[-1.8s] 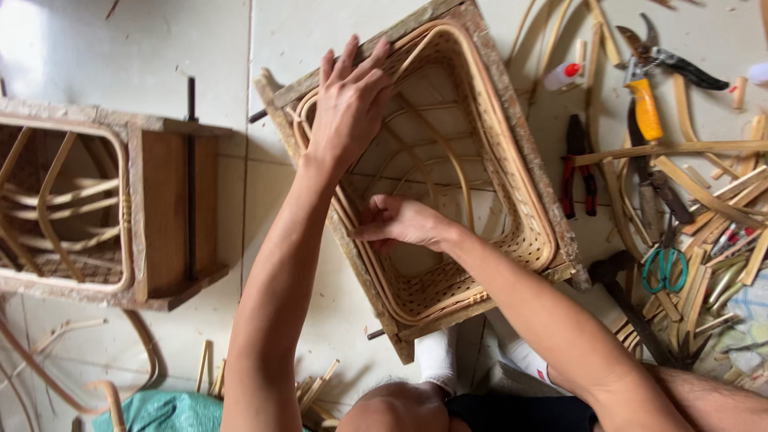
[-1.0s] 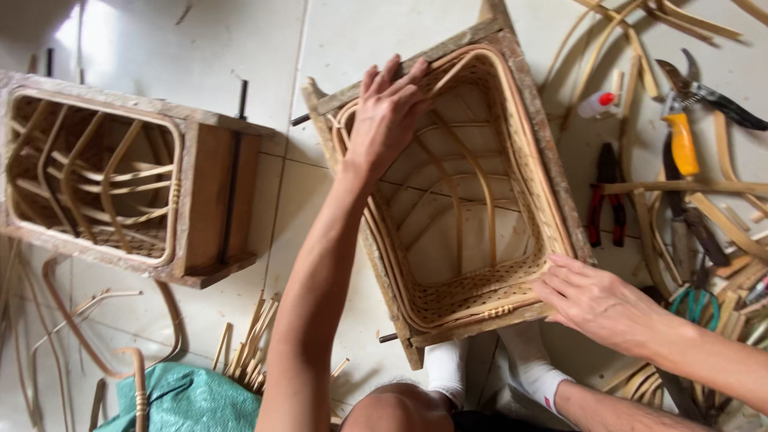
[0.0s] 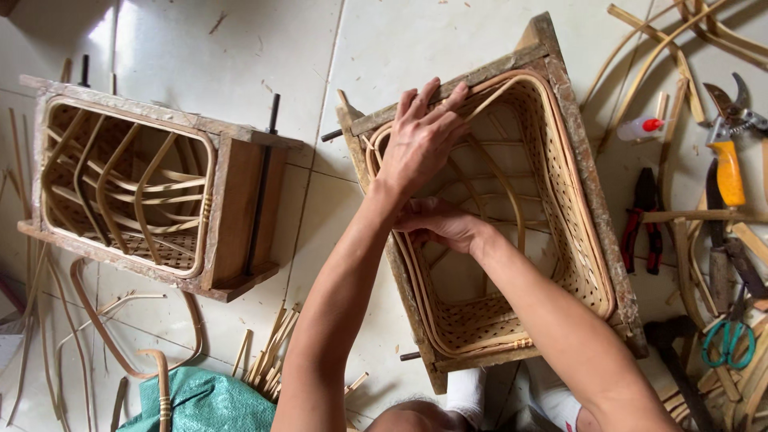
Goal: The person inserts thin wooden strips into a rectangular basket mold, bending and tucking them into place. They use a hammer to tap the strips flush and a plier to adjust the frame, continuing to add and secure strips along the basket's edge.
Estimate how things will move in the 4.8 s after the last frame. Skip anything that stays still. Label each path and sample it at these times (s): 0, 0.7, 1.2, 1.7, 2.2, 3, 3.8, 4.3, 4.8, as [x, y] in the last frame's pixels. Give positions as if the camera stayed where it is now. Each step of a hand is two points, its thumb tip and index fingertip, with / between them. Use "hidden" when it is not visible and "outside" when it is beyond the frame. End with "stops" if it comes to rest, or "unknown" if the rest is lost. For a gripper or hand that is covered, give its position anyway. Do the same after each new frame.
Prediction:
wooden mold with woven basket: [492, 214] [488, 208] [489, 209] [493, 214] [494, 219] [494, 217] [499, 230] [498, 214] [484, 202]
bent bamboo strip: hidden hidden hidden hidden hidden hidden [699, 21] [711, 25] [618, 210]
left hand: [465, 128]/[457, 119] [464, 123]/[456, 116] [457, 114]/[455, 105] [463, 122]/[455, 93] [457, 123]/[454, 90] [461, 119]/[460, 93] [466, 115]/[466, 91] [462, 108]/[468, 86] [454, 107]/[458, 99]
right hand: [397, 225]/[395, 220] [402, 226]/[392, 213] [405, 223]/[398, 215] [557, 195]/[527, 183] [591, 203]/[556, 177] [576, 207]/[546, 195] [721, 42]/[700, 49] [693, 75]/[675, 78] [605, 103]/[592, 131]

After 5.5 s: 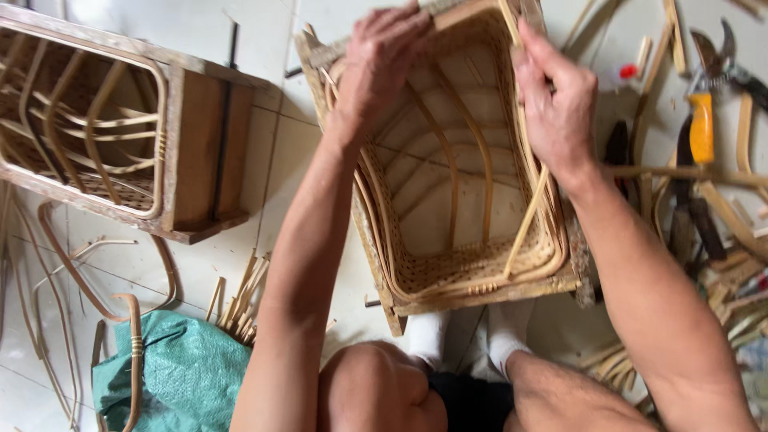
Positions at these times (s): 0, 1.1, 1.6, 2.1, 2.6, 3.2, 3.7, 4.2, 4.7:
wooden mold with woven basket: [450, 150] [445, 143] [454, 150] [447, 158] [444, 148] [445, 151] [435, 127] [452, 164] [458, 171]
bent bamboo strip: [542, 138] [520, 137] [522, 154] [439, 93] stops
hammer: hidden hidden hidden [640, 330] [708, 157] [589, 28] [712, 184] [431, 319] [355, 285]
left hand: [422, 34]/[427, 9] [403, 41]/outside [402, 40]/outside [421, 38]/[395, 7] [421, 35]/[397, 12] [426, 40]/[394, 12] [313, 45]/[302, 47] [327, 206]/[307, 201] [326, 211]/[303, 205]
right hand: [517, 53]/[518, 20] [463, 73]/[459, 45] [472, 85]/[474, 50] [615, 318]/[637, 301] [673, 106]/[653, 121] outside/[541, 7] [674, 131]/[653, 133] [432, 196]/[403, 205] [351, 199]/[334, 212]

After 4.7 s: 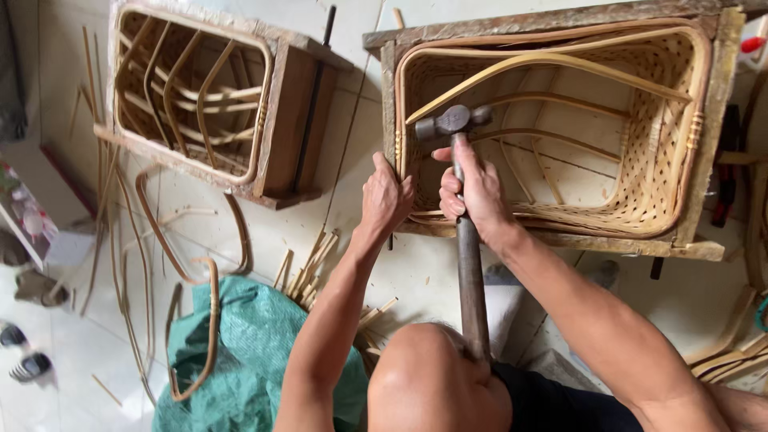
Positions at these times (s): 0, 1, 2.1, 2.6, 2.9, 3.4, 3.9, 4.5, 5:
wooden mold with woven basket: [552, 132] [557, 127] [528, 122] [532, 112] [533, 111] [552, 116] [552, 116] [552, 116] [539, 108]
bent bamboo strip: [542, 58] [542, 58] [542, 58] [542, 58] [542, 58] [533, 52] [512, 46] [518, 42] [512, 48]
hammer: [464, 210] [451, 226] outside outside outside [717, 335] [683, 333] [682, 321] [682, 321]
left hand: [408, 173]/[387, 166] [418, 125]/[399, 137] [588, 251]/[596, 209] [621, 220]/[608, 206] [623, 195]/[621, 185] [578, 78]/[608, 49] [511, 58]/[531, 32] [514, 50]/[528, 32] [518, 42]/[515, 40]
right hand: [452, 144]/[428, 162] [413, 222]/[411, 193] [745, 189]/[738, 182] [740, 209]/[733, 203] [744, 160]/[736, 172] [694, 318]/[713, 312] [661, 313]/[685, 300] [751, 243]/[756, 236] [576, 36]/outside

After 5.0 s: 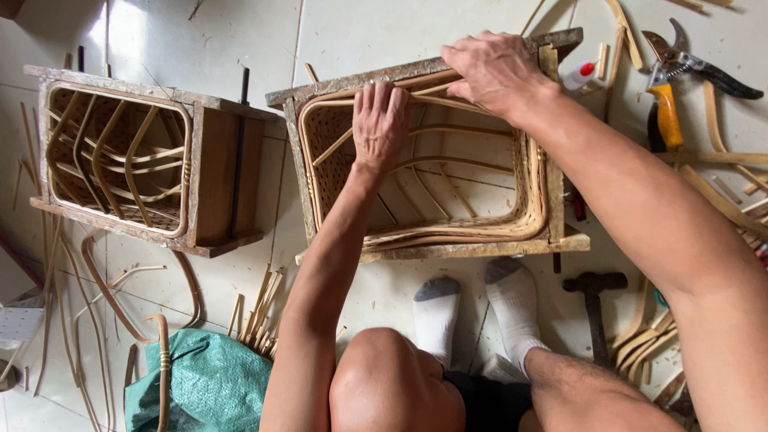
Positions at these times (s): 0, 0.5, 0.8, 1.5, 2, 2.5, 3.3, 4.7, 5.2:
wooden mold with woven basket: [422, 156] [427, 149] [428, 152] [440, 151] [438, 150] [440, 150] [422, 153] stops
bent bamboo strip: [410, 98] [415, 96] [417, 99] [428, 107] stops
red and black pliers: [574, 198] [574, 198] [574, 198] [574, 198] [574, 198] [574, 198] [630, 187] [527, 125] [568, 108]
wide curved bamboo strip: [726, 210] [726, 210] [726, 210] [726, 210] [726, 210] outside [665, 69] stops
left hand: [403, 99]/[399, 98] [401, 104]/[405, 82] [402, 132]/[408, 98] [520, 84]/[493, 48] [508, 93]/[495, 11] [505, 84]/[486, 7] [508, 79]/[484, 19] [464, 93]/[425, 58] [439, 75]/[421, 52]
right hand: [451, 89]/[447, 53] [453, 84]/[452, 54] [451, 81]/[449, 51] [665, 260]/[682, 241] [625, 246]/[635, 223] [661, 202]/[671, 189] [618, 223]/[606, 225] [531, 160]/[520, 172] [556, 162]/[553, 170]

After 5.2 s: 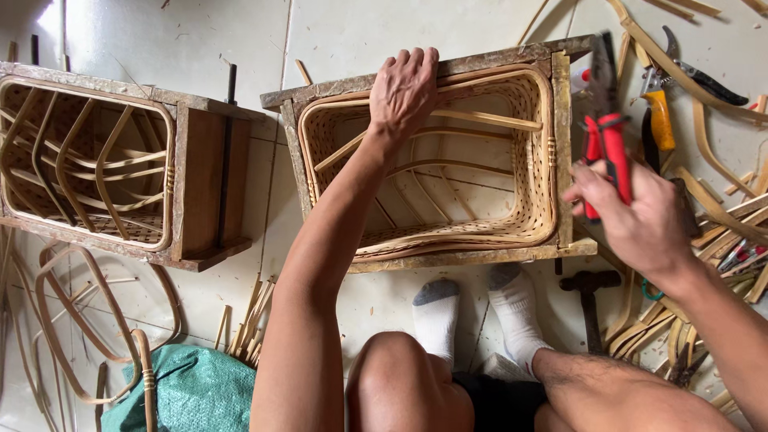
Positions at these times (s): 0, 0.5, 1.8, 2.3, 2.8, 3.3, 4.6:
wooden mold with woven basket: [426, 162] [432, 156] [445, 164] [432, 158] [432, 158] [424, 157] [426, 162]
hammer: [592, 314] [592, 314] [543, 139] [548, 118] [581, 124] [605, 118] [637, 289]
red and black pliers: [606, 126] [644, 193] hidden hidden hidden [629, 210] [629, 210]
left hand: [443, 80]/[425, 57] [450, 99]/[406, 66] [409, 105]/[395, 63] [427, 96]/[400, 62] [444, 85]/[437, 50] [474, 98]/[436, 59] [445, 108]/[422, 55]
right hand: [583, 176]/[575, 182] [635, 223]/[657, 225] [519, 126]/[508, 125] [516, 78]/[511, 97] [553, 91]/[541, 95] [573, 80]/[566, 91] [632, 282]/[624, 274]

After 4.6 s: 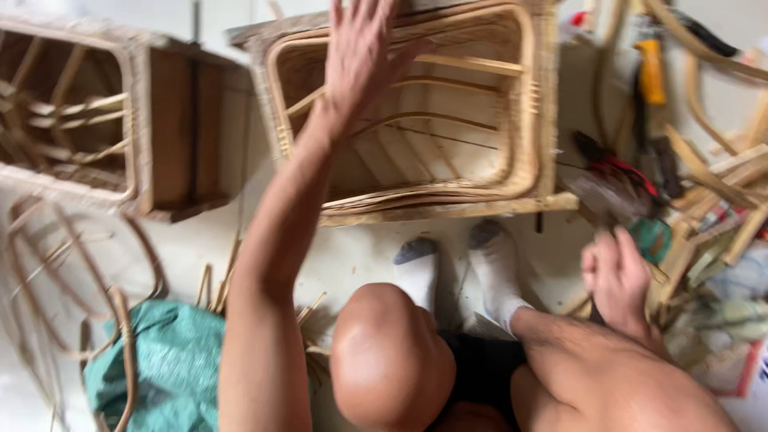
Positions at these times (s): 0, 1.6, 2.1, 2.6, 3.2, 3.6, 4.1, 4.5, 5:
wooden mold with woven basket: [402, 108] [400, 136] [407, 136] [404, 113] [414, 120] [413, 123] [446, 103] [410, 134] [395, 140]
bent bamboo strip: hidden outside hidden hidden [397, 101] [402, 103] [444, 92] [406, 110] [406, 119]
hammer: [610, 246] [567, 260] stops
left hand: [423, 48]/outside [310, 187]/[288, 181] [312, 183]/[289, 173] [297, 149]/[273, 144] [296, 154]/[275, 145] [296, 156]/[280, 150] [306, 158]/[291, 132] [303, 161]/[299, 138] [312, 169]/[263, 147]
right hand: [606, 241]/[599, 233] outside unknown

